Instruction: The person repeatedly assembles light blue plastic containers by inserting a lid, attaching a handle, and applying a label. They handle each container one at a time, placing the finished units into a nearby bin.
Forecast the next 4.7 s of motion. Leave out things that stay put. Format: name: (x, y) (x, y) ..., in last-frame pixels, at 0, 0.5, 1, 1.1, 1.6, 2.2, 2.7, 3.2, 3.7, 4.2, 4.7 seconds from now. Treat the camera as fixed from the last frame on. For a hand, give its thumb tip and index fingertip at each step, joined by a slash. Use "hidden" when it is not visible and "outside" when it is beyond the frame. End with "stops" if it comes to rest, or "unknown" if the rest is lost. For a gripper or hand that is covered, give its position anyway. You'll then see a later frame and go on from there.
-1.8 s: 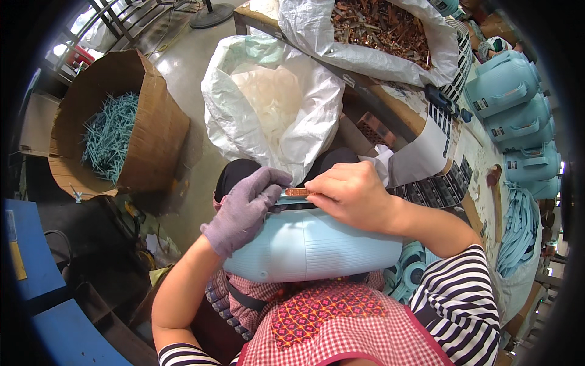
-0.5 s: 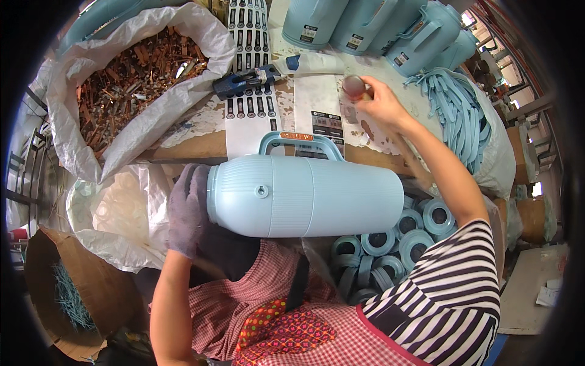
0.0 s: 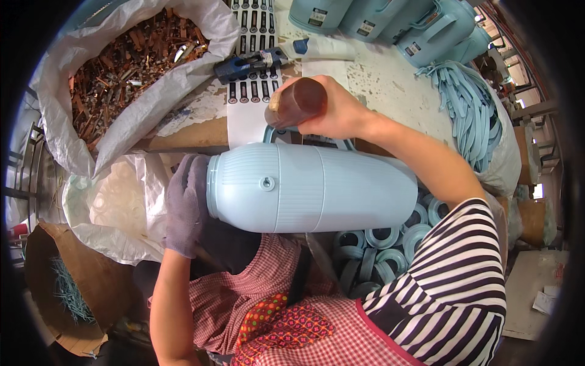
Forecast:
light blue thermos shell: (311, 188) (181, 285) (198, 288) (196, 290) (192, 289) (190, 289) (182, 293) (183, 290) (187, 291) (187, 297) (186, 280)
wooden-handled mallet: (300, 102) (402, 94) stops
narrow black brand sticker: (281, 114) (283, 118) (296, 103) (294, 101) (289, 113) (294, 116) (177, 294) (179, 286) (183, 287) (176, 318) hidden
white backing strip of brand stickers: (253, 96) (253, 96) (270, 113) (269, 114) (261, 112) (263, 114) (258, 113) stops
left hand: (204, 164)/(211, 161) (104, 257)/(105, 275) (131, 230)/(135, 241) (124, 238)/(124, 236) (143, 287)/(134, 277) (147, 289)/(135, 277) (152, 292)/(136, 271) (169, 293)/(136, 271) (134, 245)/(121, 231) (99, 265)/(104, 252) (109, 227)/(119, 226)
right hand: (301, 123)/(284, 99) (281, 110)/(279, 95) (290, 98)/(292, 93) (288, 97)/(291, 93) (293, 104)/(298, 97) (292, 114)/(296, 111) (175, 294)/(180, 290) (179, 287)/(184, 283) (185, 279)/(192, 266) (233, 232)/(227, 201) (331, 100)/(336, 91)

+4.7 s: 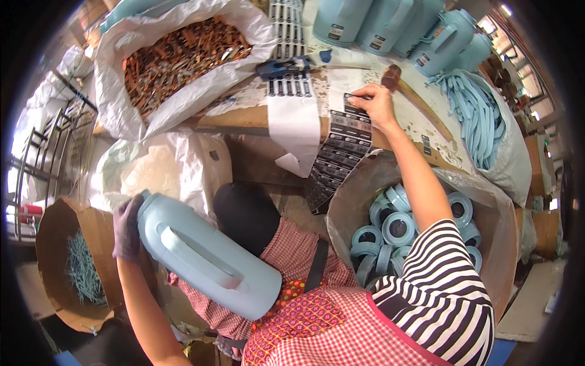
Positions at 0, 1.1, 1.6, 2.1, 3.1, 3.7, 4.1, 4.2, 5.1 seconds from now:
light blue thermos shell: (208, 256) (218, 253) (180, 256) (225, 243) (210, 273) (215, 293) (208, 294) (205, 295) (164, 189)
barcode label: (353, 102) (261, 293) (217, 267) (259, 230) hidden hidden hidden hidden hidden
round light blue base lid: hidden hidden (396, 228) (326, 197) (254, 251) hidden hidden hidden hidden
light blue U-shaped carry handle: hidden hidden hidden hidden hidden (346, 136) (79, 216) (94, 236) (72, 292)
left hand: (141, 196)/(150, 199) (156, 195)/(163, 190) (104, 268)/(106, 251) (139, 278)/(151, 258) (139, 312)/(118, 306) (172, 228)/(156, 169) (132, 288)/(141, 286) (147, 299)/(157, 302) (94, 251)/(78, 237)
right hand: (350, 101)/(353, 94) (256, 295)/(256, 259) (398, 224)/(407, 223) (339, 206)/(345, 183) (377, 130)/(373, 131) (363, 81)/(340, 105) (167, 238)/(182, 243) (157, 247)/(175, 253) (221, 150)/(218, 137)

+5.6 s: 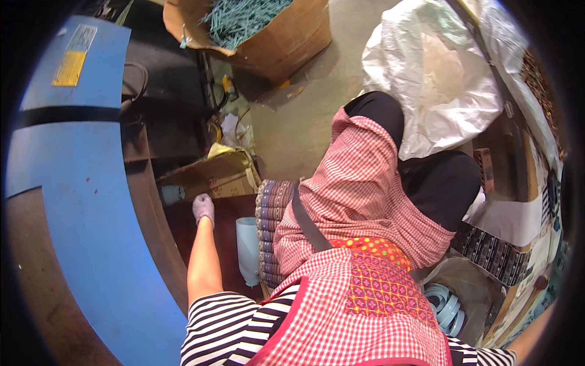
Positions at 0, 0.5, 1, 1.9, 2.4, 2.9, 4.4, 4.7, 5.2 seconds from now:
light blue thermos shell: (248, 250) (238, 239) (353, 151) outside hidden (538, 284) (459, 191) (451, 190) (464, 214)
copper trim strip: hidden hidden hidden hidden hidden hidden (436, 200) (408, 212) hidden
translucent white gasket ring: hidden hidden hidden (436, 82) (548, 134) (515, 224) hidden hidden hidden
left hand: (207, 193)/(209, 192) (234, 224)/(227, 230) (204, 145)/(200, 136) outside (481, 254)/(536, 180) (462, 279)/(495, 248) (389, 219)/(411, 182) (388, 234)/(408, 183) (406, 204)/(410, 172)

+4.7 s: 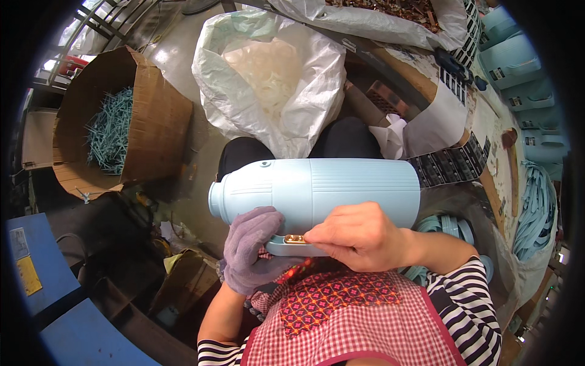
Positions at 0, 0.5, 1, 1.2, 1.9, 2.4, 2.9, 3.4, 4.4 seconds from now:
light blue thermos shell: (318, 194) (330, 212) (335, 224) (335, 223) (322, 225) (319, 225) (369, 223) (456, 177) (287, 188)
wooden-handled mallet: (513, 160) (513, 160) (513, 160) (513, 160) (513, 160) (513, 160) (513, 160) (505, 140) (517, 176)
copper trim strip: hidden hidden hidden (383, 6) (292, 146) (296, 175) (371, 174) (473, 135) hidden
left hand: (305, 257)/(278, 219) (291, 234)/(275, 208) (290, 195)/(293, 176) (291, 190)/(294, 171) (290, 161)/(292, 158) (286, 161)/(292, 147) (306, 193)/(315, 150) (418, 94)/(415, 101) (248, 82)/(231, 87)
right hand: (319, 247)/(312, 238) (386, 132)/(377, 105) (393, 14)/(394, 11) (387, 18)/(385, 19) (297, 154)/(285, 131) (313, 180)/(313, 170) (381, 181)/(380, 187) (499, 149)/(506, 132) (453, 105)/(452, 88)

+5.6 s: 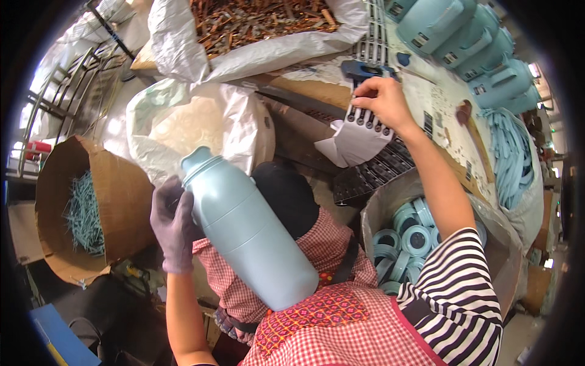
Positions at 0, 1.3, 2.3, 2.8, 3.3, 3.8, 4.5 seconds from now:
light blue thermos shell: (250, 233) (242, 230) (244, 229) (267, 236) (249, 237) (253, 226) (253, 230)
narrow black brand sticker: (353, 108) (234, 230) (239, 221) (262, 240) hidden hidden hidden
barcode label: hidden hidden hidden hidden (422, 119) (312, 271) (294, 279)
left hand: (187, 193)/(177, 180) (207, 216)/(194, 197) (195, 178)/(171, 160) (219, 168)/(205, 160) (183, 166)/(193, 164) (206, 158)/(208, 149) (203, 159)/(205, 149)
right hand: (355, 102)/(357, 95) (246, 228)/(246, 227) (254, 213)/(260, 213) (274, 226)/(268, 175) (423, 114)/(428, 109) (322, 265)/(323, 260) (293, 277)/(298, 257)

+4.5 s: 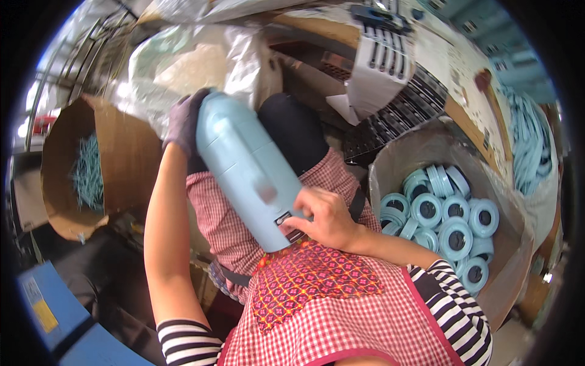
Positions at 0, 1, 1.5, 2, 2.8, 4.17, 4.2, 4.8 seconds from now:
light blue thermos shell: (251, 172) (225, 140) (227, 151) (238, 159) (257, 133) (307, 182) (308, 185) (239, 201)
copper trim strip: hidden (169, 173) (168, 186) (177, 199) hidden hidden hidden hidden
barcode label: (291, 227) (278, 129) (268, 148) (291, 164) hidden hidden hidden hidden
round light blue base lid: hidden (422, 208) (424, 211) (427, 182) (355, 94) hidden hidden hidden
light blue U-shaped carry handle: hidden hidden hidden hidden hidden (537, 133) (533, 117) (113, 60)
left hand: (205, 101)/(208, 93) (130, 175)/(145, 156) (134, 178)/(150, 158) (137, 183)/(147, 163) (129, 167)/(141, 139) (280, 87)/outside (277, 82)/outside (137, 175)/(154, 175)
right hand: (290, 225)/(297, 202) (430, 213)/(437, 207) (430, 218)/(437, 220) (432, 185)/(437, 188) (396, 89)/(373, 95) (534, 134)/(535, 137) (531, 123)/(530, 126) (224, 117)/(232, 136)

